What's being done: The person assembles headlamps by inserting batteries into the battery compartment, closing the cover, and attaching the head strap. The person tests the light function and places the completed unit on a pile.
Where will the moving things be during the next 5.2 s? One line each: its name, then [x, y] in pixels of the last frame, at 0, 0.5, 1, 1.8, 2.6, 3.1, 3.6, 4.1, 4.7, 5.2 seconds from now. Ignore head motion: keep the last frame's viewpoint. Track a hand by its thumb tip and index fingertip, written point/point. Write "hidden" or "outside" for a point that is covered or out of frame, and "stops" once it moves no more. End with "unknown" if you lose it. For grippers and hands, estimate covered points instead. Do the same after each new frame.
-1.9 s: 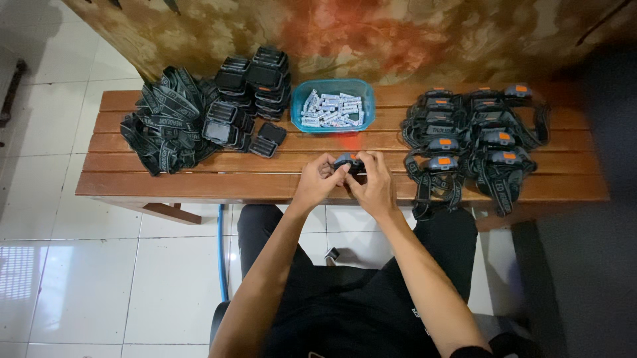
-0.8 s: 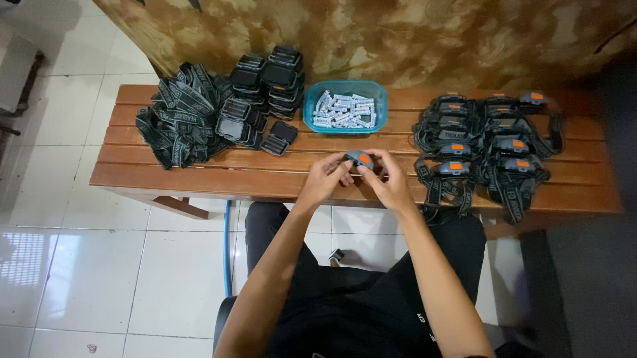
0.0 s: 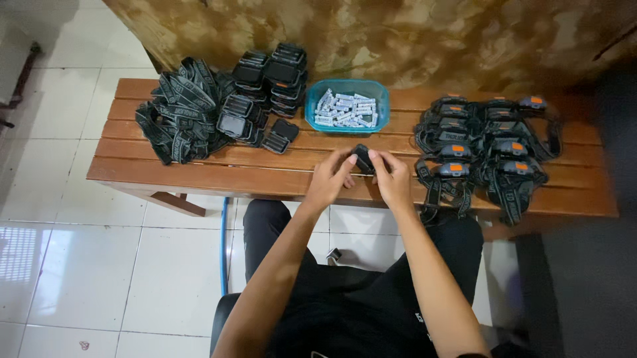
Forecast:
dark grey elastic head strap with lettering: hidden hidden hidden hidden hidden [130, 63] [328, 179] [373, 192] [361, 186] [357, 186]
left hand: [355, 158]/[357, 151] [350, 159]/[353, 152] [352, 160]/[350, 158] [305, 162]/[311, 164] [178, 108]/[172, 116] [103, 36]/[114, 37] [324, 164]/[343, 148] [342, 191]/[349, 192] [322, 175]/[316, 154] [341, 189]/[344, 161]
right hand: [371, 153]/[367, 154] [367, 148]/[373, 143] [367, 162]/[370, 149] [386, 151]/[381, 147] [380, 157]/[376, 155] [380, 156]/[376, 160] [369, 168]/[390, 144] [414, 178]/[408, 166] [400, 186]/[402, 174] [383, 200]/[383, 185]

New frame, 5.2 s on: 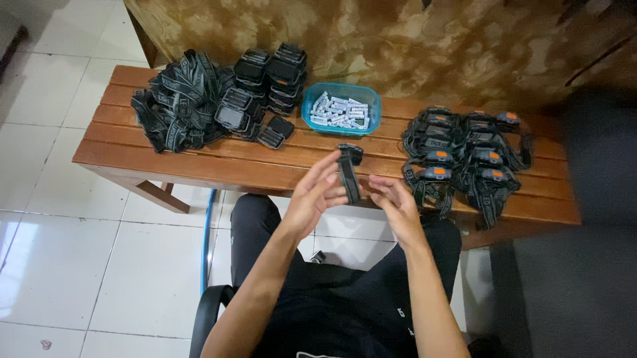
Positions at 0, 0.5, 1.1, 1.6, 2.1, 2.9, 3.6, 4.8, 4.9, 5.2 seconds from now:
dark grey elastic head strap with lettering: [349, 177] [359, 211] [362, 216] [355, 220] [348, 212] [341, 212] [350, 181] [350, 172] stops
left hand: [335, 177]/[339, 153] [348, 198]/[347, 172] [362, 221]/[361, 194] [352, 228]/[350, 205] [343, 218]/[341, 194] [318, 207]/[315, 183] [342, 186]/[341, 162] [334, 172]/[333, 163] [333, 171]/[329, 168] [340, 171]/[338, 159]
right hand: [372, 194]/[372, 181] [366, 201]/[360, 198] [369, 202]/[369, 202] [363, 211]/[363, 209] [372, 216]/[369, 203] [364, 228]/[363, 207] [379, 171]/[369, 168] [372, 167]/[373, 168] [371, 169]/[375, 172] [358, 170]/[360, 163]

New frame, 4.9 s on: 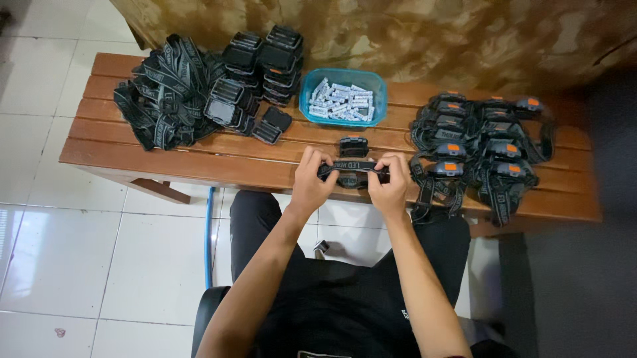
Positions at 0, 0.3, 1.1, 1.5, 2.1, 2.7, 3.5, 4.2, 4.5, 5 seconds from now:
black and grey headlamp body with orange button: [353, 147] [353, 147] [357, 154] [353, 155] [352, 153] [349, 155] stops
left hand: [334, 168]/[329, 166] [341, 169]/[338, 157] [344, 150]/[346, 145] [343, 149]/[342, 148] [350, 157]/[345, 151] [352, 161]/[343, 155] [354, 163]/[351, 152] [350, 164]/[348, 153] [353, 162]/[346, 156] [350, 150]/[346, 154]
right hand: [375, 165]/[379, 170] [361, 168]/[362, 161] [371, 151]/[369, 150] [371, 159]/[372, 161] [371, 155]/[369, 151] [368, 159]/[367, 154] [366, 163]/[364, 160] [364, 164]/[363, 161] [365, 161]/[364, 159] [369, 153]/[367, 149]

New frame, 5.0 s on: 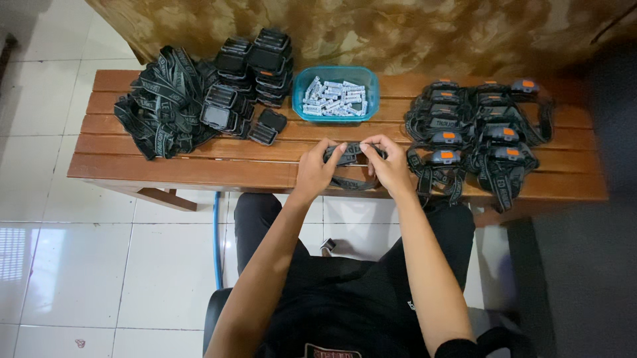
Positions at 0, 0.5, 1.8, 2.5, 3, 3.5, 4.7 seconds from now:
black and grey headlamp body with orange button: [342, 153] [350, 156] [356, 151] [358, 154] [359, 152] [357, 154] [372, 148]
left hand: [344, 146]/[342, 150] [349, 155]/[343, 151] [340, 156]/[339, 153] [339, 154]/[338, 149] [341, 158]/[341, 151] [338, 153]/[338, 148] [347, 160]/[343, 146]
right hand: [364, 147]/[362, 144] [350, 162]/[358, 134] [357, 150]/[361, 151] [354, 158]/[362, 155] [356, 159]/[365, 154] [354, 160]/[363, 158] [368, 148]/[375, 146]

